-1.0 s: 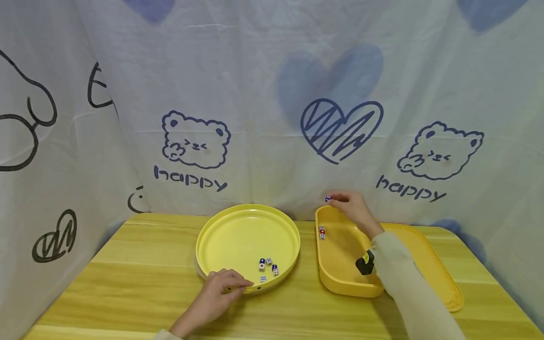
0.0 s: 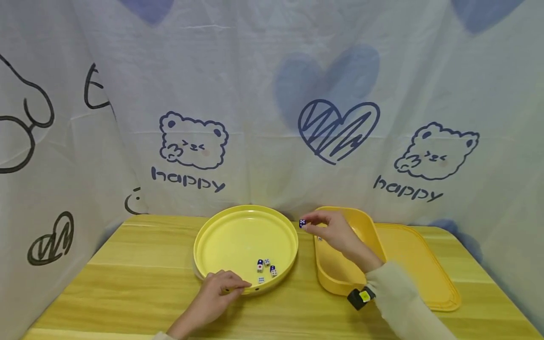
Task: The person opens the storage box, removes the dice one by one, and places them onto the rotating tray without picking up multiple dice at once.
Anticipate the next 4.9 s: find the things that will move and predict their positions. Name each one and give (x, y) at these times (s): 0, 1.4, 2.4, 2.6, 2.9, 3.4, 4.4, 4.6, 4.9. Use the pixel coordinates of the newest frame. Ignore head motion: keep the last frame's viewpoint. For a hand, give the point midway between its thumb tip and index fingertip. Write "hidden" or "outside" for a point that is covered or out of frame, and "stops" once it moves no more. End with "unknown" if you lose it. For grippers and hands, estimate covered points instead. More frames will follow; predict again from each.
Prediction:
blue die with white pips: (303, 223) (269, 256) (267, 266) (265, 274) stops
right hand: (299, 222) (267, 253) (267, 253) (269, 251) (269, 250) (279, 236) (318, 203) (318, 207) (320, 219)

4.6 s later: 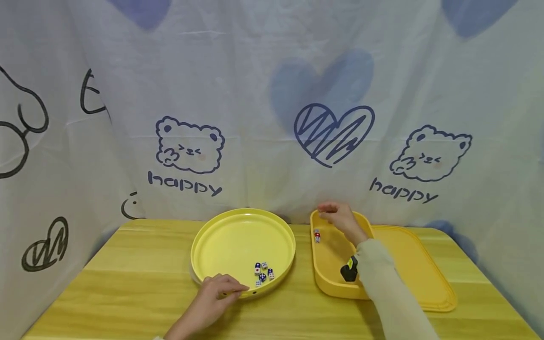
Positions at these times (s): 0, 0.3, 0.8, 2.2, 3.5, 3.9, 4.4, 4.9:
red die with white pips: (317, 235) (317, 235) (317, 235) (320, 229) (316, 206) (301, 225) (286, 243) (267, 251)
right hand: (315, 209) (317, 221) (316, 231) (316, 227) (312, 207) (299, 223) (283, 240) (266, 248)

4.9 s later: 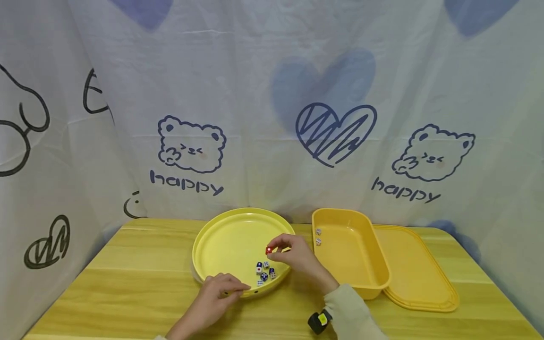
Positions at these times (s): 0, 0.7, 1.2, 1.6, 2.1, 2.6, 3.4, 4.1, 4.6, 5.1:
red die with white pips: (269, 250) (266, 255) (266, 257) (267, 257) (266, 269) (273, 269) stops
right hand: (267, 248) (264, 252) (265, 254) (266, 253) (266, 251) (267, 249) (295, 202) (317, 210) (318, 223) (314, 235)

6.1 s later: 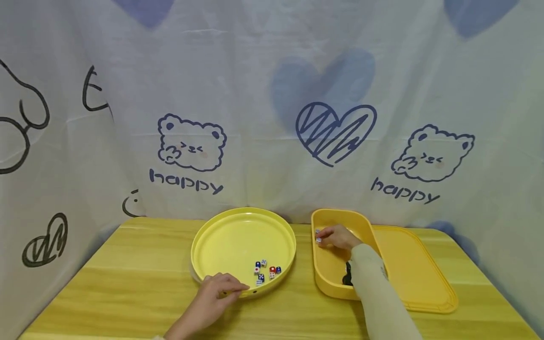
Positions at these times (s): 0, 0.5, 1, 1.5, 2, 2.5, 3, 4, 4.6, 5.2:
white die: (319, 240) (319, 238) (322, 227) (321, 214) (313, 209) (304, 218) (292, 239) (267, 261) stops
right hand: (313, 238) (313, 235) (317, 224) (316, 211) (308, 208) (300, 217) (289, 237) (266, 258) stops

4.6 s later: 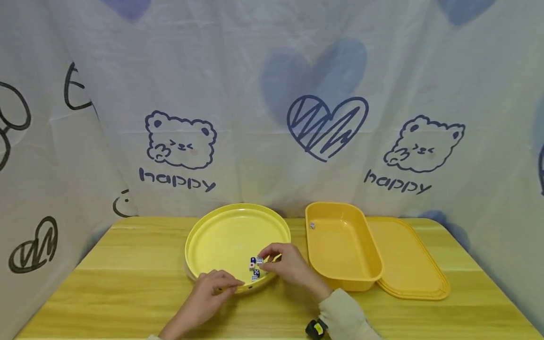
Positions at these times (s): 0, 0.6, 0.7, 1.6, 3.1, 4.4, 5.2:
right hand: (259, 257) (259, 257) (259, 257) (263, 253) (309, 196) (309, 224) (309, 222)

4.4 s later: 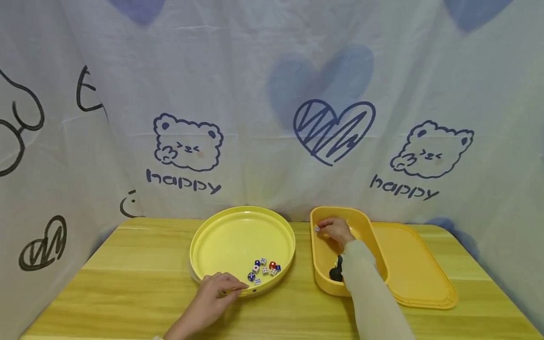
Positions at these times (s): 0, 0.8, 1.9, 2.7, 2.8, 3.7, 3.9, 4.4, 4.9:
white die: (317, 229) (318, 226) (318, 204) (305, 212) (302, 214) (277, 253) (274, 257) (268, 262) (267, 263)
right hand: (314, 227) (314, 225) (313, 203) (301, 210) (298, 213) (274, 249) (271, 252) (265, 260) (265, 261)

